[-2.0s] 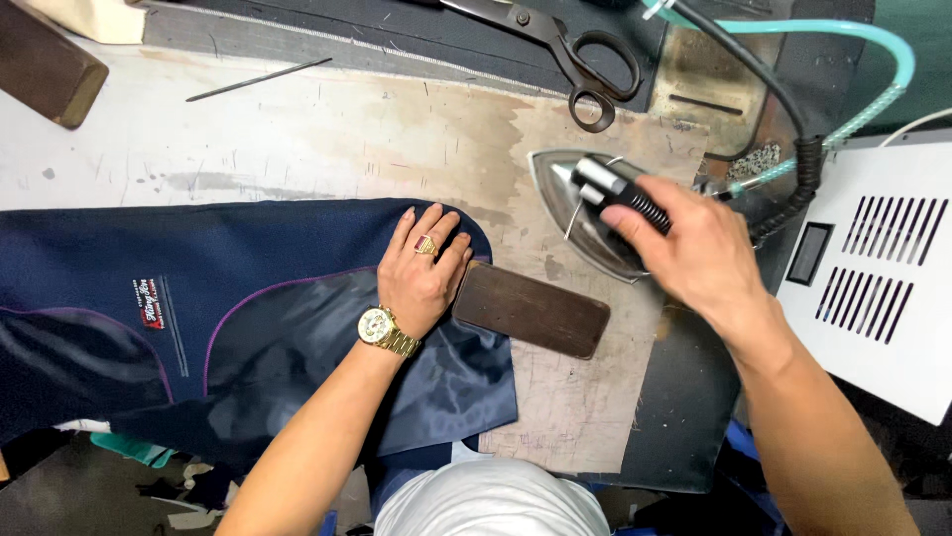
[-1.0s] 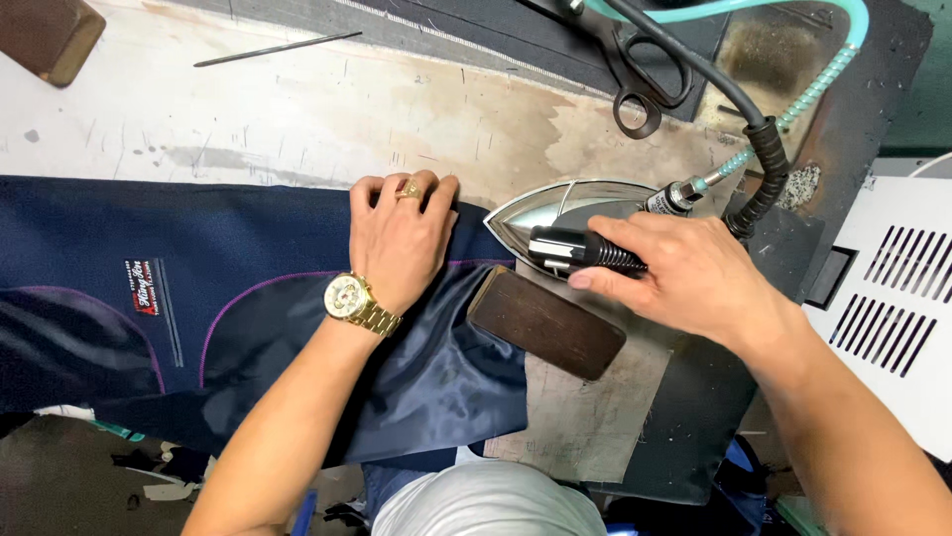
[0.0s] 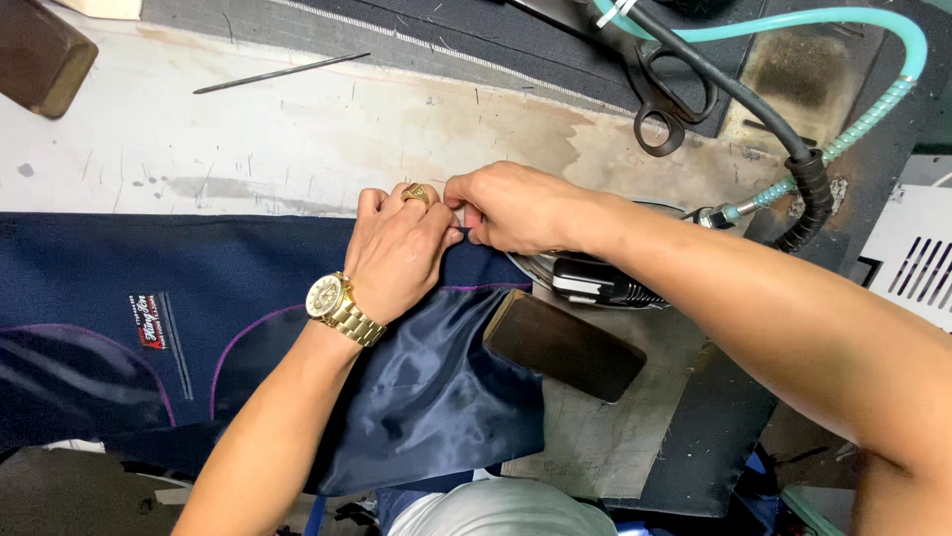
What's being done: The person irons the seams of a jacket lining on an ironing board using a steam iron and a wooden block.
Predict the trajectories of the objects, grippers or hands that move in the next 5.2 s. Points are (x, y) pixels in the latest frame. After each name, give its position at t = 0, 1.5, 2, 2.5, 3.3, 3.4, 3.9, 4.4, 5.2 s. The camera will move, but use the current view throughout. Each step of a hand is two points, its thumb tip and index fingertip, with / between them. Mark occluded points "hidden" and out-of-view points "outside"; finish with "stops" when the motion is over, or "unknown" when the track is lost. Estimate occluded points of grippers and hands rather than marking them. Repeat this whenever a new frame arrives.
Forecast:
left hand: (458, 234)/(448, 228) (460, 232)/(451, 231) (458, 230)/(445, 231) (429, 223)/(415, 226) (435, 222)/(414, 217) (431, 223)/(425, 216) (444, 272)/(459, 230) (455, 270)/(461, 235) (459, 267)/(453, 231)
right hand: (475, 240)/(465, 223) (474, 221)/(468, 203) (471, 234)/(467, 220) (474, 224)/(474, 202) (459, 220)/(471, 199) (458, 217)/(469, 197) (542, 219)/(551, 223) (646, 330)/(671, 292) (464, 217)/(467, 212)

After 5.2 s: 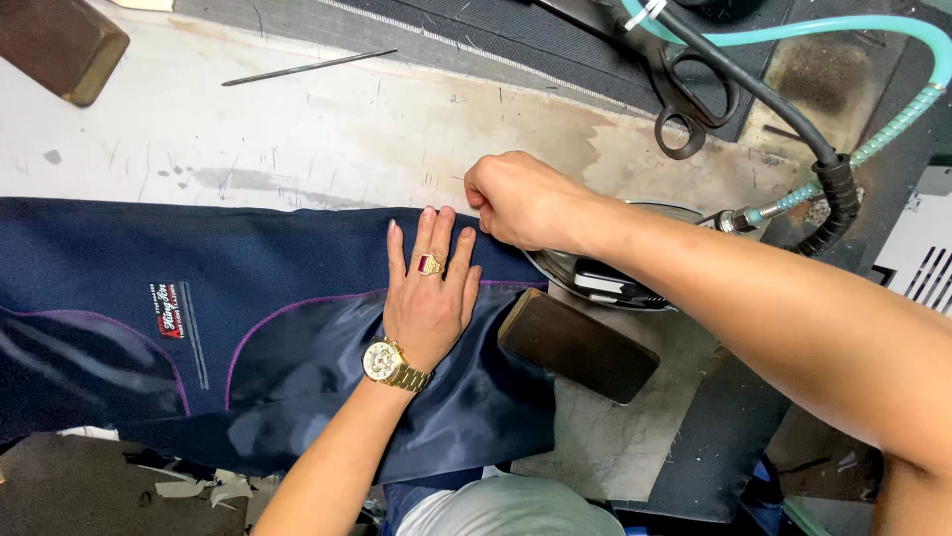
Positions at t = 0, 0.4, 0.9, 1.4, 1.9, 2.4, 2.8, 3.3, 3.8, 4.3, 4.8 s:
steam iron with black handle: (637, 274) (637, 274) (637, 274) (637, 274) (637, 274) (643, 265) (611, 241) (593, 238) (586, 254) stops
left hand: (478, 266)/(473, 230) (463, 250)/(462, 217) (471, 214)/(449, 226) (470, 215)/(454, 223) (477, 265)/(480, 231) (469, 268)/(490, 235) (473, 267)/(477, 248) (347, 229)/(359, 218) (422, 224)/(417, 213) (426, 215)/(412, 222) (411, 206)/(392, 207)
right hand: (484, 217)/(486, 211) (486, 236)/(477, 220) (485, 229)/(479, 219) (487, 227)/(489, 208) (492, 224)/(517, 204) (618, 315)/(617, 260) (549, 286)/(613, 254) (531, 278)/(594, 244) (491, 181)/(498, 174) (445, 223)/(432, 200) (440, 206)/(431, 195)

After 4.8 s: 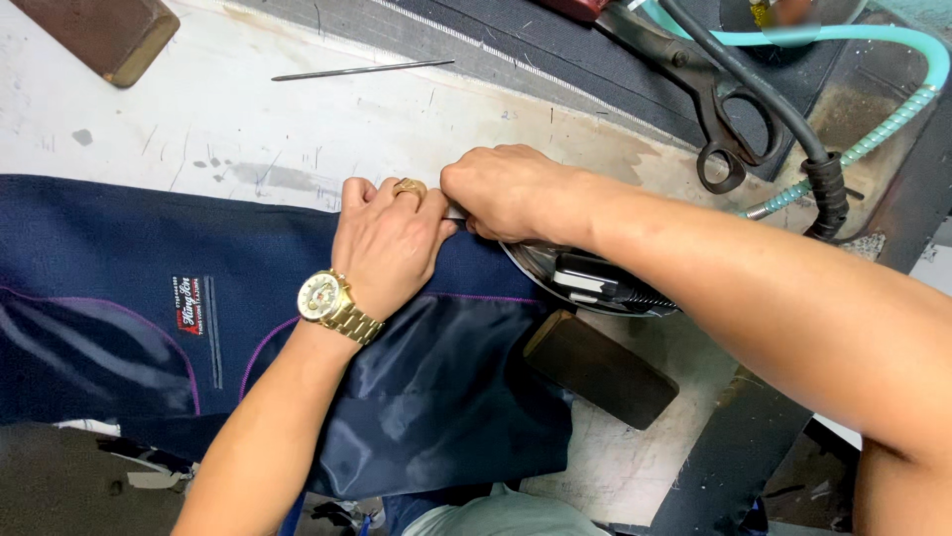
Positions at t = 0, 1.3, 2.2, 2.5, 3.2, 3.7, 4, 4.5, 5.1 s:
steam iron with black handle: (617, 286) (617, 286) (595, 262) (546, 247) (544, 249) (549, 258) (566, 261) (554, 252) (681, 330)
dark wooden block: (601, 369) (601, 369) (601, 369) (601, 369) (622, 400) (322, 340) (425, 259) (392, 234) (524, 278)
left hand: (449, 220)/(429, 220) (428, 240)/(415, 236) (430, 263)/(419, 221) (409, 279)/(398, 228) (630, 416)/(639, 397) (383, 433)/(327, 293) (430, 305)/(400, 196) (425, 291)/(406, 185) (513, 316)/(551, 255)
right hand: (474, 221)/(465, 209) (452, 227)/(463, 231) (550, 314)/(577, 270) (486, 285)/(530, 244) (479, 283)/(517, 240) (483, 284)/(535, 242) (491, 286)/(553, 251) (493, 286)/(547, 260) (662, 330)/(691, 326)

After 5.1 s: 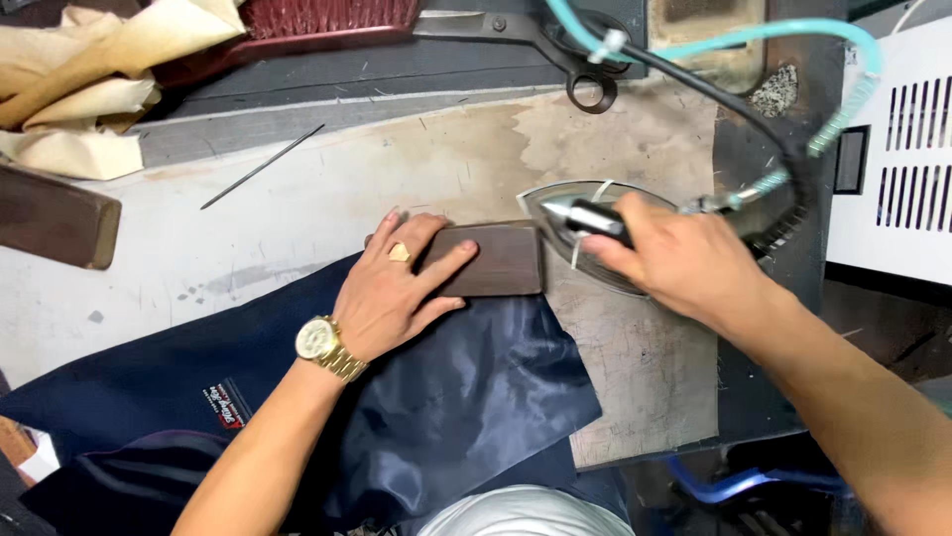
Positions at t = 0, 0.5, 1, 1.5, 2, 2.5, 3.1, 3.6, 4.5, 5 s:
steam iron with black handle: (628, 238) (700, 227) (694, 195) stops
dark wooden block: (464, 259) (473, 243) (453, 237) stops
left hand: (461, 294)/(459, 230) (481, 277)/(483, 233) (497, 334)/(499, 302) (512, 410)/(508, 383) (491, 361)/(488, 339) (490, 328)/(494, 300) (507, 326)/(519, 303) (517, 317)/(535, 299) (517, 324)/(535, 306) (529, 314)/(558, 295)
right hand: (582, 247)/(618, 231) (685, 194)/(716, 198) (675, 169)/(692, 148) (564, 374)/(575, 345) (549, 354)/(566, 321) (535, 350)/(569, 308) (535, 343)/(555, 313) (539, 356)/(564, 324) (531, 349)/(549, 323) (528, 347)/(543, 318)

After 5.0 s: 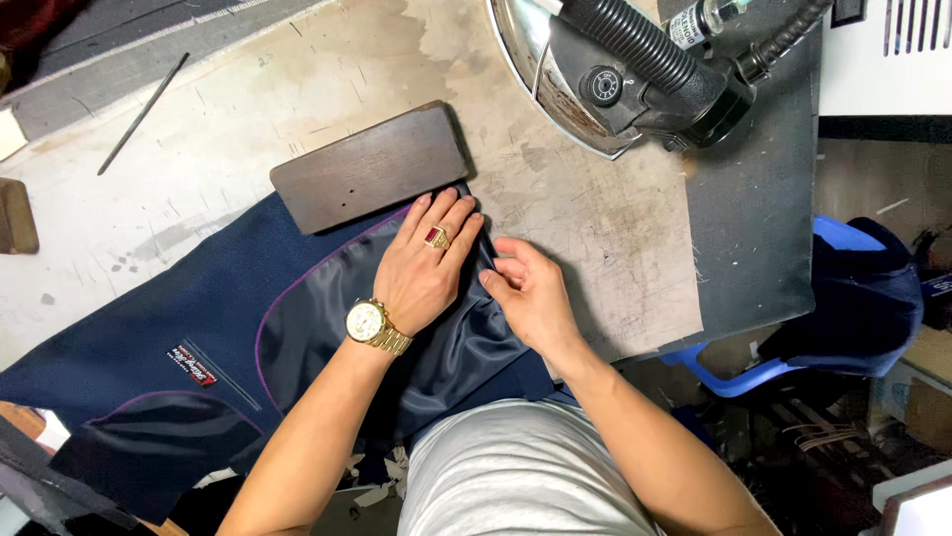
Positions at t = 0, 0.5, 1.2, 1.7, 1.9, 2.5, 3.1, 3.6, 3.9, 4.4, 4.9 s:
left hand: (459, 238)/(482, 212) (461, 241)/(483, 220) (462, 249)/(484, 225) (462, 249)/(484, 225) (463, 247)/(483, 224) (455, 236)/(471, 210) (473, 285)/(470, 246) (458, 246)/(472, 219) (467, 264)/(482, 239) (479, 290)/(491, 267) (482, 304)/(494, 280)
right hand: (482, 274)/(498, 241) (479, 273)/(486, 241) (486, 290)/(507, 259) (486, 286)/(510, 255) (491, 271)/(506, 244) (489, 273)/(503, 255) (494, 275)/(504, 256) (487, 280)/(494, 260) (493, 276)/(501, 260) (493, 281)/(500, 266) (629, 160)/(638, 146)

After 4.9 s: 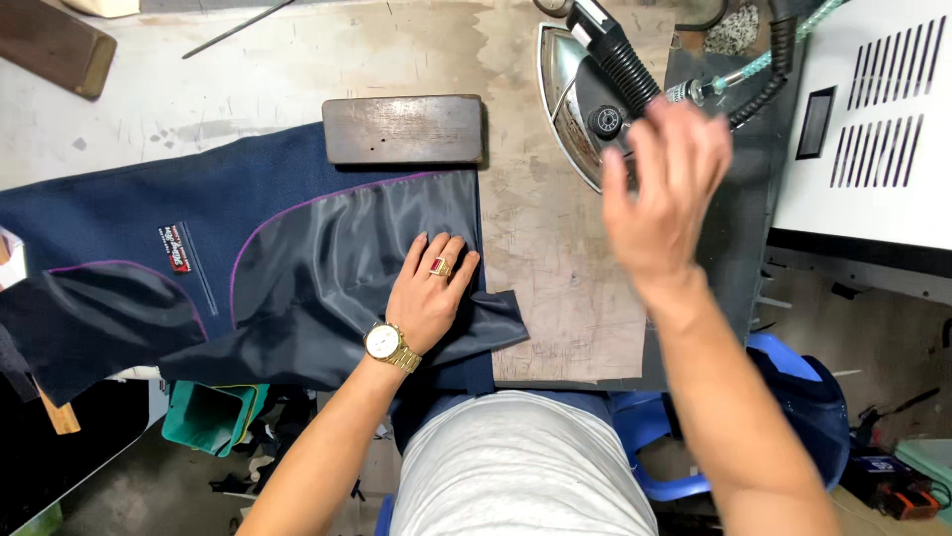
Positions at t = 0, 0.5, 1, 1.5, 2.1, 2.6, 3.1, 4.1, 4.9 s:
steam iron with black handle: (614, 104) (614, 216) (530, 238) (583, 228) (582, 218) (584, 232) (651, 172) stops
dark wooden block: (403, 131) (403, 131) (403, 131) (403, 131) (403, 131) (403, 131) (403, 135) (417, 36) (417, 36)
navy jacket panel with lining: (268, 262) (268, 262) (268, 262) (268, 262) (268, 262) (268, 262) (268, 262) (275, 261) (292, 277)
left hand: (457, 272)/(475, 254) (452, 278)/(475, 258) (452, 283)/(476, 263) (451, 282)/(474, 263) (452, 285)/(478, 263) (451, 283)/(480, 262) (450, 286)/(476, 266) (79, 287)/(31, 275) (379, 136)/(375, 86)
right hand: (609, 155)/(618, 149) (616, 225)/(632, 179) (479, 245)/(508, 217) (545, 215)/(573, 198) (547, 207)/(571, 191) (545, 272)/(560, 241) (447, 160)/(444, 129) (461, 161)/(492, 130) (509, 284)/(517, 268)

